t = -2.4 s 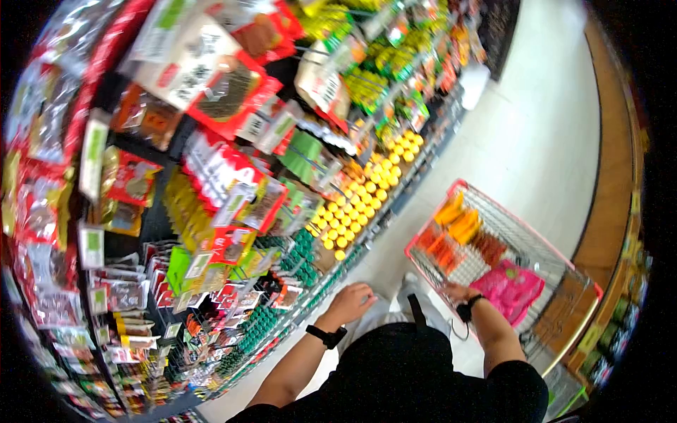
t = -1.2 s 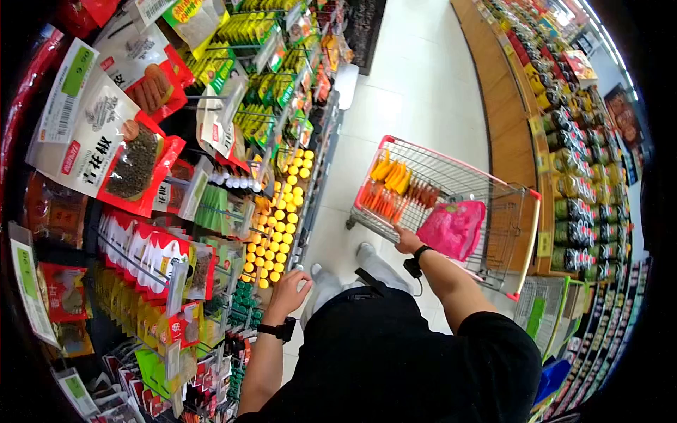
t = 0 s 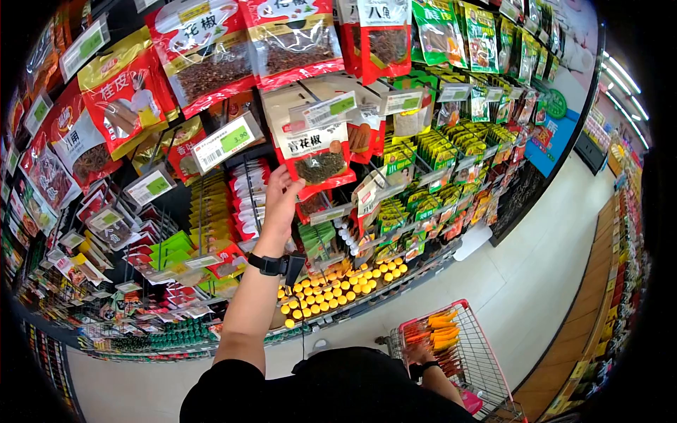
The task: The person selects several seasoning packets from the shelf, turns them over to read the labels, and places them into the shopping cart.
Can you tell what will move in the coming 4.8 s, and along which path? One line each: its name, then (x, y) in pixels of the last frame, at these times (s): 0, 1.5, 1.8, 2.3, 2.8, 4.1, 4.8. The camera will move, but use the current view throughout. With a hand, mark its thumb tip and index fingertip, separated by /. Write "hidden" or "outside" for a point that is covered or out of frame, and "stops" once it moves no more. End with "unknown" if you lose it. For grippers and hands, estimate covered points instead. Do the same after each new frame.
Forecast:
white and red green Sichuan peppercorn packet: (314, 150) (339, 191) (360, 219) (386, 299) (386, 310) stops
left hand: (303, 181)/(291, 166) (316, 229)/(319, 214) (335, 254)/(339, 241) (369, 303)/(377, 301) (372, 311)/(377, 313) (374, 317)/(380, 310) (373, 317)/(377, 314)
right hand: (402, 352)/(403, 353) (405, 333)/(406, 333) (410, 318)/(412, 316) (402, 306)/(392, 304) (392, 319)/(386, 316) (386, 321)/(384, 315) (386, 327)/(385, 318)

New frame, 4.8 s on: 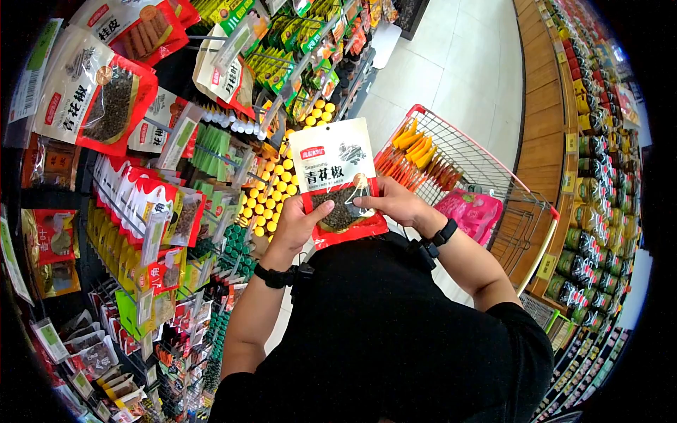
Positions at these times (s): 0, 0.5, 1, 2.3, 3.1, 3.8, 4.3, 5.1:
white and red green Sichuan peppercorn packet: (337, 182) (333, 184) (330, 180) (328, 184) (351, 170) (346, 174) (342, 187) (357, 193)
left hand: (333, 204)/(334, 194) (336, 210)/(335, 190) (331, 213)/(330, 193) (324, 202)/(325, 189) (326, 191)/(318, 174) (333, 197)/(334, 187) (332, 203)/(331, 189) (322, 200)/(319, 191)
right hand: (356, 203)/(348, 192) (352, 200)/(345, 194) (351, 190)/(345, 185) (348, 196)/(346, 182) (365, 170)/(351, 165) (370, 176)/(360, 169) (364, 184)/(364, 174) (384, 174)/(382, 175)

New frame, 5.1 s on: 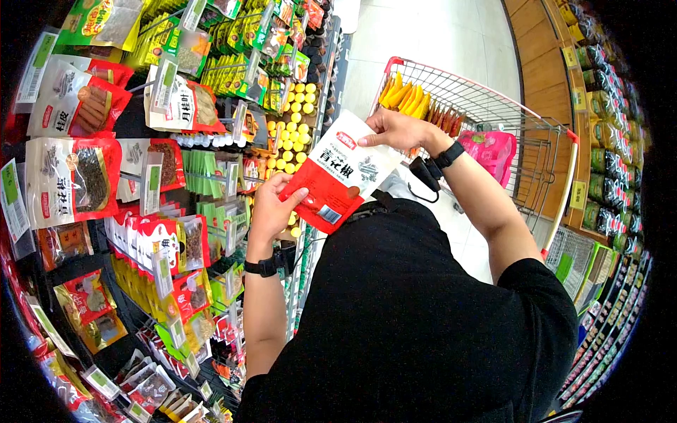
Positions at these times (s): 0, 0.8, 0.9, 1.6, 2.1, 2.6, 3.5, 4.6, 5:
white and red green Sichuan peppercorn packet: (341, 172) (451, 118) (458, 122) (439, 153) (434, 153) (431, 149) (429, 143) hidden hidden
left hand: (305, 190)/(301, 182) (307, 175)/(308, 178) (309, 176)/(310, 178) (318, 214)/(318, 216) (332, 227)/(331, 227) (338, 243)/(338, 244) (334, 233)/(334, 233) (295, 266)/(300, 268) (290, 273)/(295, 274)
right hand: (360, 145)/(362, 146) (451, 109)/(457, 118) (459, 112)/(466, 120) (448, 149)/(452, 154) (438, 151)/(442, 156) (431, 145)/(433, 149) (437, 144)/(434, 144) (86, 170)/(101, 163) (90, 180)/(91, 169)

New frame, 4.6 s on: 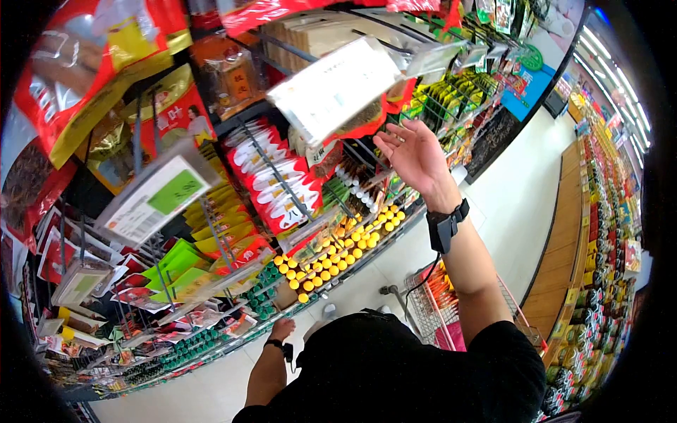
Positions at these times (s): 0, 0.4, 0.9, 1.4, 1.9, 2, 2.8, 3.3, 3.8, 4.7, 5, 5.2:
white and red green Sichuan peppercorn packet: (344, 90) (355, 87) (400, 125) (426, 198) (454, 262) (451, 263) (446, 282) (440, 281) (434, 273) stops
left hand: (294, 320)/(295, 325) (284, 322)/(286, 326) (298, 303)/(296, 309) (308, 303)/(306, 307) (347, 299)/(344, 300) (360, 294)/(357, 295) (439, 296)/(443, 285) (437, 284)/(438, 275) (433, 274)/(434, 262) (436, 271)/(435, 259) (435, 272)/(434, 260) (435, 277)/(435, 265)
right hand: (407, 121)/(388, 124) (396, 124)/(391, 118) (441, 136)/(421, 125) (458, 230)/(453, 215) (457, 276)/(451, 273) (455, 281)/(450, 277) (454, 287)/(444, 284) (449, 284)/(442, 279) (440, 294)/(434, 291) (440, 282)/(433, 280) (440, 278)/(434, 274) (445, 276)/(439, 272)

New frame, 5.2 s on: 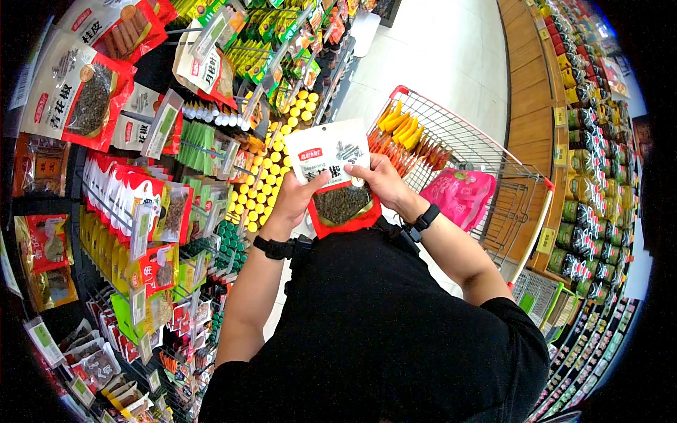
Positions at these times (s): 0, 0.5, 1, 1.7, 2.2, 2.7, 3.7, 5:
white and red green Sichuan peppercorn packet: (334, 177) (328, 167) (320, 157) (352, 157) (347, 162) (369, 166) (461, 162) (420, 180)
left hand: (330, 178)/(327, 160) (331, 188)/(331, 171) (325, 175)/(324, 160) (321, 167)/(310, 156) (330, 186)/(329, 175) (344, 199)/(345, 179) (368, 174)/(371, 164) (373, 176)/(372, 182)
right hand: (347, 167)/(340, 164) (348, 179)/(341, 172) (356, 169)/(357, 156) (358, 161)/(351, 150) (391, 138)/(389, 131) (389, 136)/(388, 130) (481, 159)/(473, 151) (422, 183)/(421, 182)

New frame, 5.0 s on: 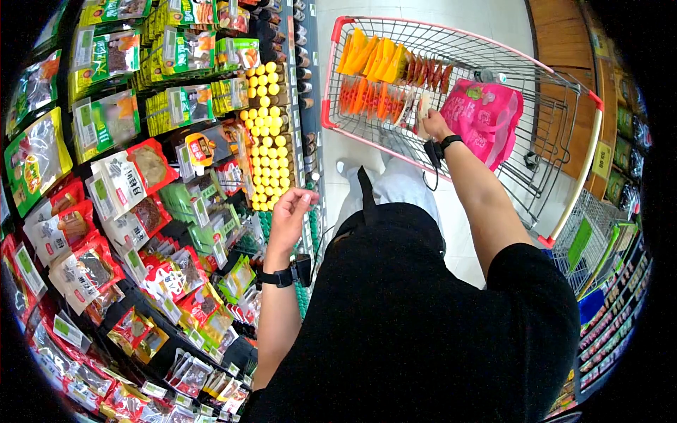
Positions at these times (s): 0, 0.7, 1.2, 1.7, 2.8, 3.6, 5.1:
white and red green Sichuan peppercorn packet: (85, 274) (85, 274) (85, 274) (85, 274) (85, 274) (85, 274) (94, 286)
left hand: (308, 195)/(314, 196) (331, 192)/(333, 194) (334, 192)/(336, 193) (336, 192)/(337, 194) (297, 212)/(295, 218) (246, 243)/(248, 239) (263, 239)/(268, 236)
right hand: (425, 118)/(425, 115) (420, 122)/(421, 121) (419, 119)/(420, 118) (412, 119)/(413, 112) (384, 121)/(381, 125) (91, 296)/(97, 284) (97, 300)/(94, 277)

